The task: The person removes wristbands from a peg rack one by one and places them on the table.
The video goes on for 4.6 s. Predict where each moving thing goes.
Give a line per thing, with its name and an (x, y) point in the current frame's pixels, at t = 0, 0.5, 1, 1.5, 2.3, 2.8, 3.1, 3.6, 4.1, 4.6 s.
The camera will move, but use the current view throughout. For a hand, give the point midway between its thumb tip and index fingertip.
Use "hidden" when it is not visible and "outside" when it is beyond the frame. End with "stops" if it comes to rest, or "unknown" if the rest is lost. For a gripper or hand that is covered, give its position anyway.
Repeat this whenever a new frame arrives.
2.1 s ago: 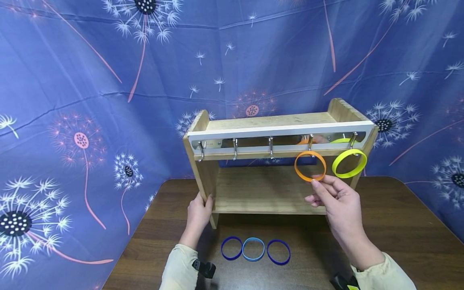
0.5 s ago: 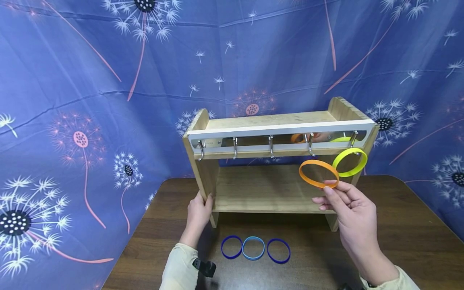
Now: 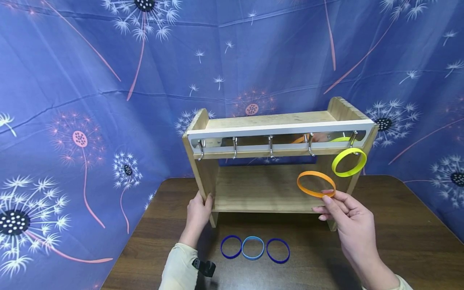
orange wristband: (316, 184) (312, 196) (314, 205) (310, 216) (306, 236) (304, 247) (303, 251) stops
right hand: (330, 198) (328, 208) (331, 217) (327, 225) (324, 240) (323, 251) (321, 255) stops

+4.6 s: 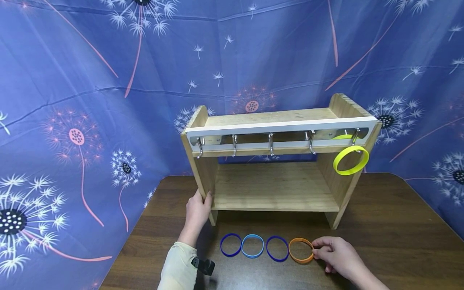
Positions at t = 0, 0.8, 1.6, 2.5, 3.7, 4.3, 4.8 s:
yellow wristband: (351, 160) (351, 160) (351, 160) (351, 160) (352, 162) (354, 164) (349, 174)
right hand: (318, 253) (322, 233) (341, 205) (348, 185) (360, 179) (368, 176) (365, 188)

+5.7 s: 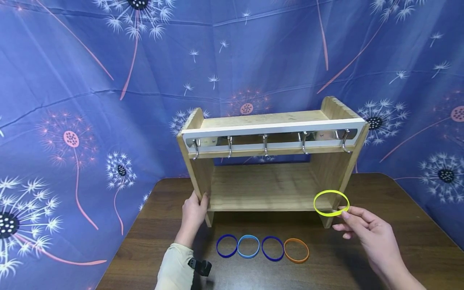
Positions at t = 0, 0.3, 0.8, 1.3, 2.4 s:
yellow wristband: (331, 203) (328, 212) (324, 229) (322, 240) (322, 251)
right hand: (348, 216) (345, 224) (341, 238) (340, 249) (340, 259)

